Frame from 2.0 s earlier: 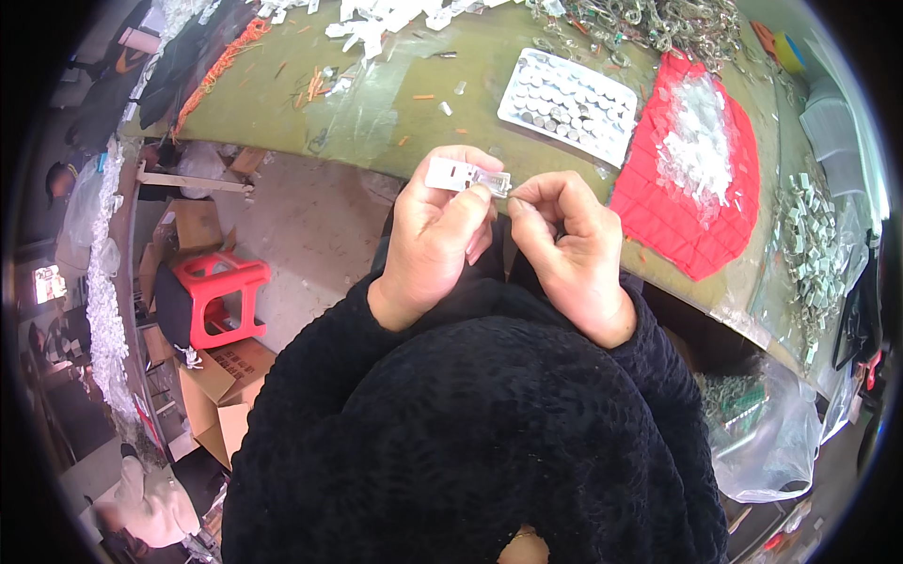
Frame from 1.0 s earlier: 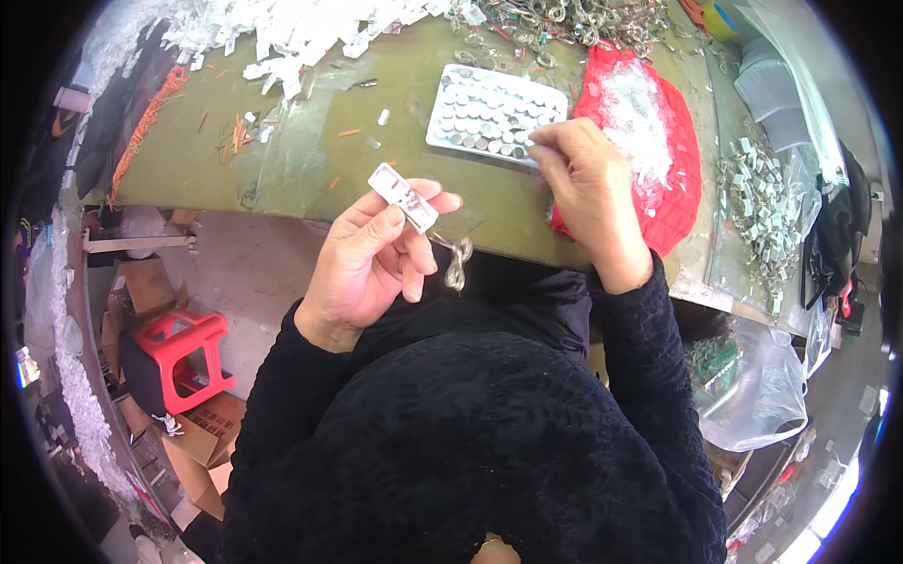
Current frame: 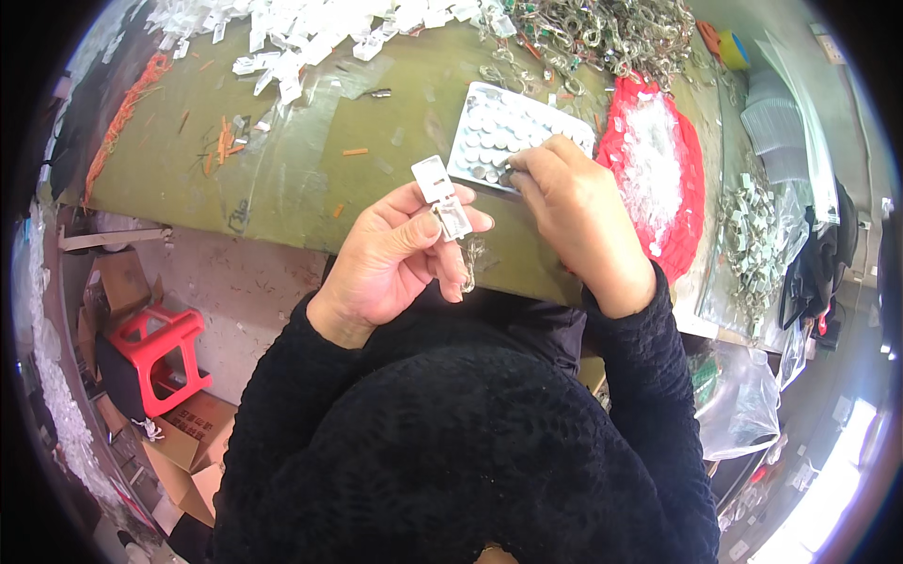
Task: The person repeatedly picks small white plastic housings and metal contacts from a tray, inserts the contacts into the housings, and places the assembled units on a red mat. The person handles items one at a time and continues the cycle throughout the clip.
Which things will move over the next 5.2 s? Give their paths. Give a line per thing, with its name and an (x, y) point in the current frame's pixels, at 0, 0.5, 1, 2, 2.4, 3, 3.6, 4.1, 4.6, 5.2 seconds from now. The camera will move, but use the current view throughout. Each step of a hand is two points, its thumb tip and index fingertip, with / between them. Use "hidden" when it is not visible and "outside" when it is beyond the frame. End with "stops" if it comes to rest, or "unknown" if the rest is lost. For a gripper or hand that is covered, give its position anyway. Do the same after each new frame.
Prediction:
white hinged plastic housing: (442, 199) (445, 192) (462, 204) (471, 271) (468, 255) (460, 247) (462, 245) (503, 281) (520, 317) (491, 318)
coiled LED wire with circuit board: (470, 261) (459, 274) (464, 290) (475, 326) (472, 311) (469, 301) (491, 314) (508, 323) (514, 336) (494, 346)
silver button cell battery: hidden hidden (469, 229) (470, 287) (469, 272) (461, 264) hidden hidden hidden hidden
left hand: (428, 215)/(464, 189) (422, 205)/(464, 191) (446, 222)/(465, 216) (459, 291)/(483, 273) (452, 270)/(480, 255) (446, 260)/(474, 246) (451, 267)/(470, 262) (509, 306)/(511, 300) (512, 312)/(512, 313) (488, 328)/(494, 292)
right hand: (524, 183)/(521, 166) (519, 177)/(526, 166) (500, 248)/(494, 229) (536, 200)/(540, 193) (528, 196)/(528, 191) (524, 185)/(524, 176) (485, 275)/(491, 263) (501, 308)/(493, 260) (531, 312)/(527, 307) (516, 323)/(496, 310)

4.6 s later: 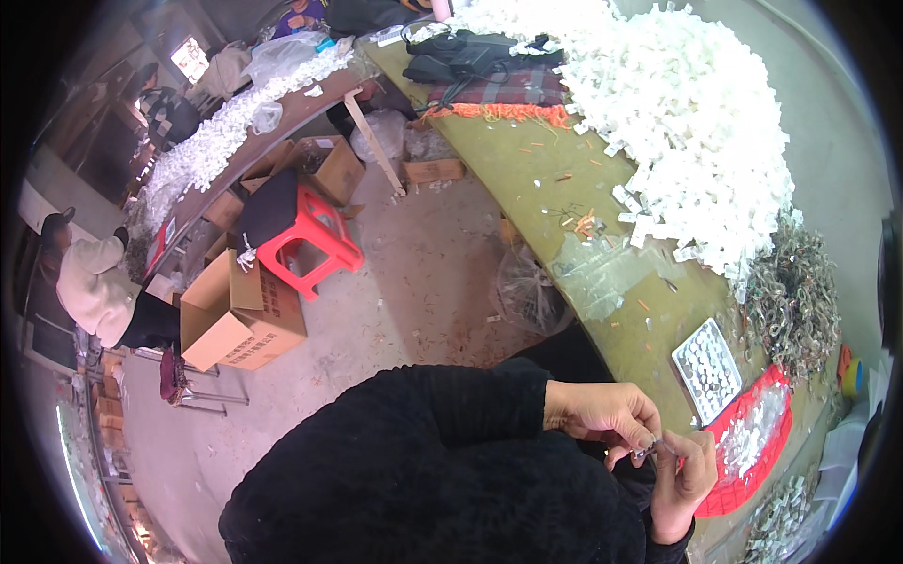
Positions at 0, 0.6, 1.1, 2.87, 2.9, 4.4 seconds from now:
white hinged plastic housing: (653, 446) (638, 437) (628, 447) (629, 476) stops
coiled LED wire with circuit board: (638, 457) (620, 457) (612, 470) (608, 493) stops
left hand: (652, 440)/(646, 445) (631, 442)/(646, 428) (627, 439)/(638, 445) (634, 465)/(632, 474) stops
right hand: (660, 447)/(668, 437) (643, 452)/(656, 427) (615, 474)/(642, 454) (635, 494)/(643, 492) (634, 495)/(641, 493) (627, 482)/(638, 480)

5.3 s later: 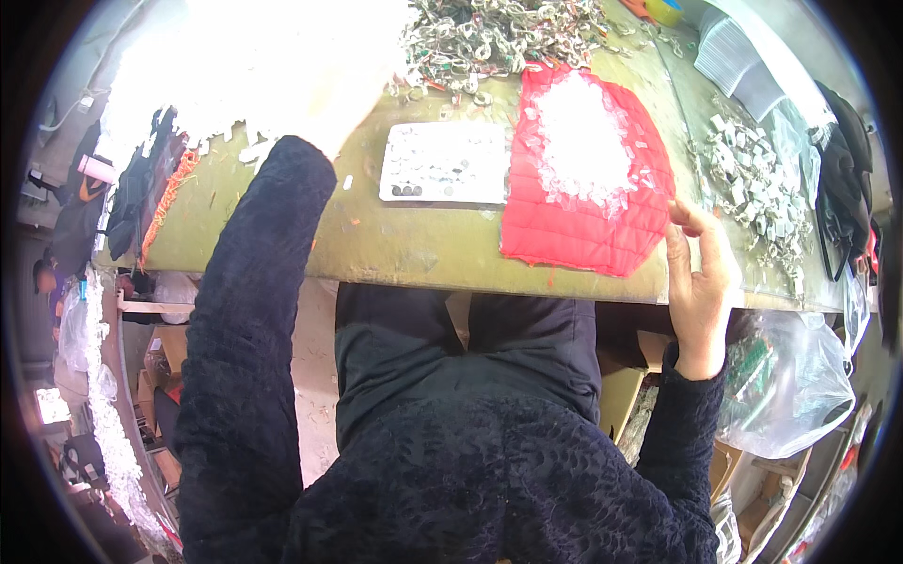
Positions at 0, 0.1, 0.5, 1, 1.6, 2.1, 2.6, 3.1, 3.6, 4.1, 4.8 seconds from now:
coiled LED wire with circuit board: hidden hidden (351, 67) (412, 160) (436, 208) (454, 193) (545, 184) (493, 206) (473, 235) (458, 254) (427, 234)
coiled LED wire with circuit board: hidden hidden hidden (386, 132) (400, 178) (418, 183) (416, 72) hidden hidden hidden hidden
left hand: (385, 69)/(378, 67) (373, 61)/(364, 67) (351, 70)/(348, 81) (380, 144)/(389, 159) (389, 170)/(396, 173) (404, 205)/(410, 193) (397, 67)/(405, 57) (488, 210)/(488, 204) (457, 220)/(461, 222) (448, 247)/(461, 246) (324, 184)/(330, 168)
right hand: (672, 230)/(680, 203) (661, 224)/(667, 200) (558, 202)/(554, 182) (399, 143)/(401, 129) (412, 168)/(411, 176) (440, 179)/(444, 174) (558, 155)/(545, 146) (520, 215)/(513, 200) (514, 243)/(508, 229) (488, 259)/(472, 246) (439, 232)/(435, 226)

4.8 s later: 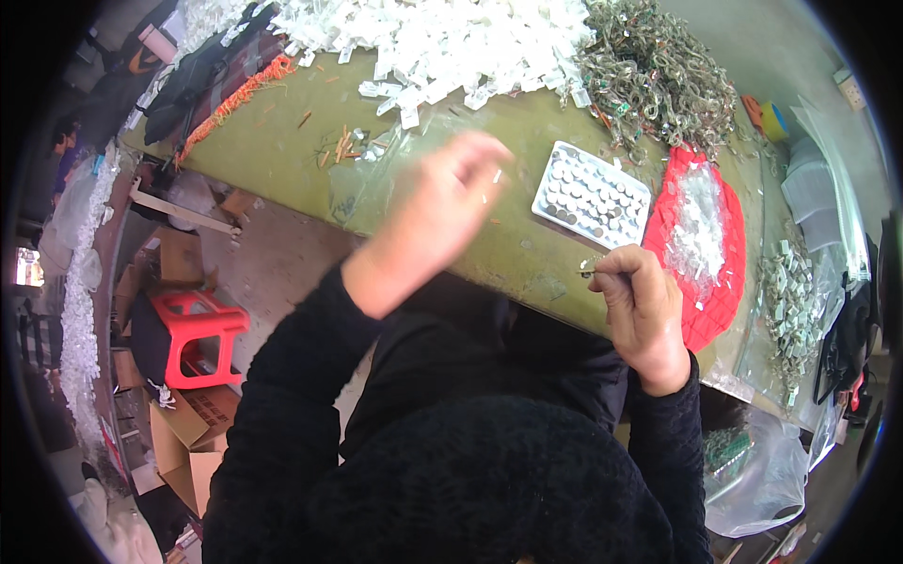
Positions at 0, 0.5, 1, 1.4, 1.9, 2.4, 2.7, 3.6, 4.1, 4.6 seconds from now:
coiled LED wire with circuit board: (588, 272) (607, 273) (570, 297) (574, 304) (566, 303) (567, 300) (585, 327) (569, 331) (565, 304) (562, 281)
white hinged plastic housing: hidden (420, 105) (551, 270) (553, 287) (549, 280) (527, 270) (532, 276) (550, 307) (550, 302) (547, 237)
left hand: (482, 167)/(492, 153) (411, 123)/(412, 104) (557, 298)/(565, 269) (559, 310)/(561, 274) (555, 302)/(559, 275) (529, 283)/(546, 263) (538, 282)/(550, 269) (554, 334)/(575, 310) (551, 329)/(573, 303) (532, 241)/(562, 228)
right hand: (599, 274)/(601, 270) (618, 265)/(605, 259) (587, 294)/(577, 297) (593, 304)/(578, 305) (582, 304)/(570, 304) (562, 310)/(571, 296) (563, 312)/(579, 307) (565, 335)/(580, 295) (558, 321)/(572, 292) (655, 219)/(655, 211)

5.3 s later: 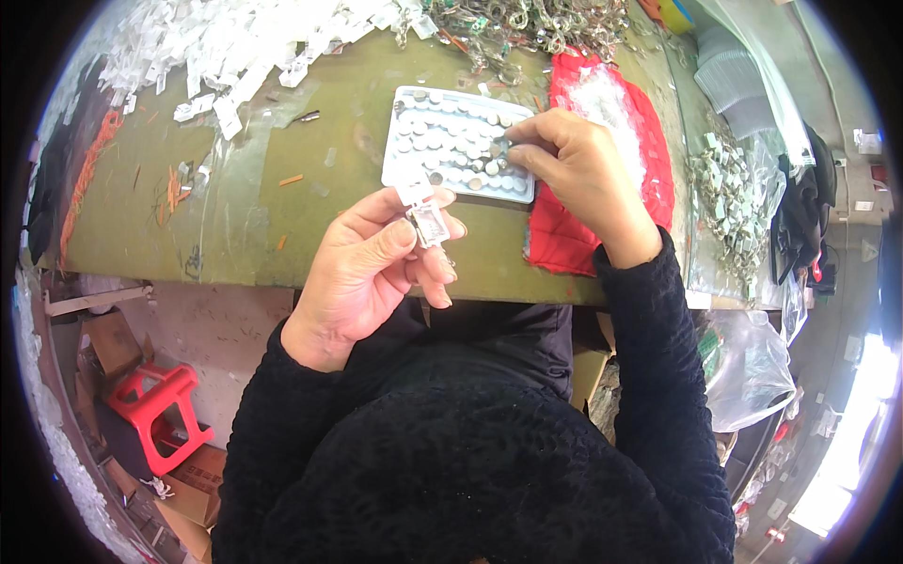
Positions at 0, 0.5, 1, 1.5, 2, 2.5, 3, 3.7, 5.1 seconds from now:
coiled LED wire with circuit board: (446, 259) (443, 268) (444, 277) (444, 286) (433, 270) hidden hidden (451, 353) (507, 329)
white hinged plastic housing: (420, 207) (432, 202) (435, 212) (432, 226) (416, 213) (433, 217) (435, 226) (462, 311) (480, 303)
silver button cell battery: (505, 147) (473, 196) (437, 221) (432, 242) (419, 222) hidden hidden hidden hidden
silver button cell battery: hidden hidden hidden hidden hidden (438, 233) (438, 247) (461, 319) hidden
left hand: (400, 221)/(438, 190) (406, 214)/(436, 196) (418, 222)/(437, 208) (409, 241)/(438, 222) (389, 219)/(429, 198) (413, 227)/(434, 211) (421, 234)/(440, 224) (447, 305)/(464, 296) (474, 304)/(491, 275)
right hand: (520, 157)/(517, 138) (486, 210)/(487, 184) (458, 227)/(457, 213) (466, 227)/(483, 223) (488, 190)/(484, 179) (453, 228)/(457, 215) (454, 246)/(458, 232) (484, 292)/(476, 282) (593, 224)/(597, 208)

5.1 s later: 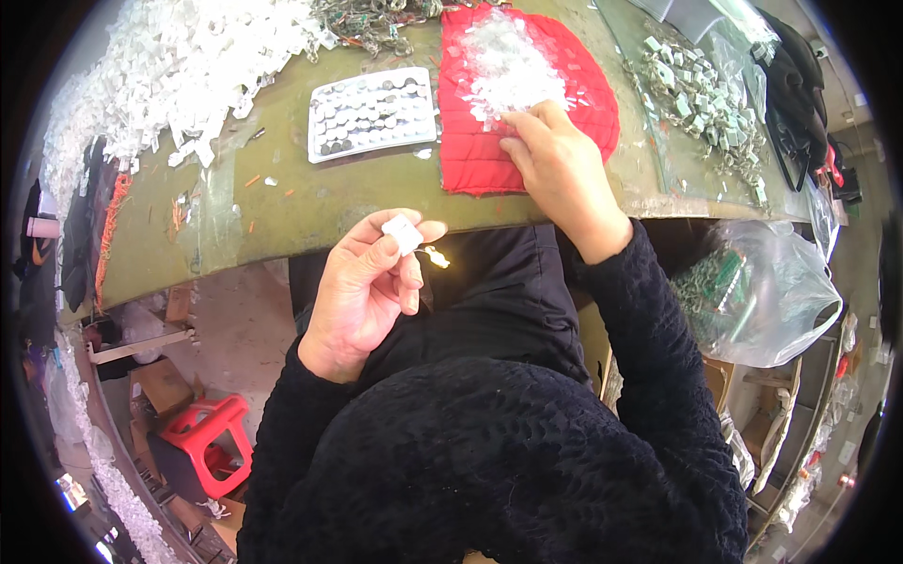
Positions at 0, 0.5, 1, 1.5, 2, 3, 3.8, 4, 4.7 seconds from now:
coiled LED wire with circuit board: (436, 257) (432, 279) (441, 294) (442, 298) hidden hidden hidden hidden hidden
white hinged plastic housing: (402, 235) (417, 240) (433, 250) (439, 263) (438, 246) hidden hidden hidden hidden
coiled LED wire with circuit board: hidden hidden hidden hidden hidden hidden (425, 199) (407, 188) (416, 237)
left hand: (388, 234)/(413, 211) (400, 241)/(432, 223) (408, 241)/(440, 239) (427, 253)/(449, 251) (437, 241)/(449, 238) (402, 189)/(403, 183) (400, 205)/(400, 195) (431, 232)/(430, 222) (412, 236)/(411, 233)
right hand: (513, 144)/(510, 127) (528, 147)/(529, 137) (457, 243)/(454, 227) (462, 272)/(449, 261) (461, 262)/(466, 245) (412, 28)/(421, 25) (412, 184)/(414, 182) (412, 198)/(404, 195) (438, 243)/(402, 216)

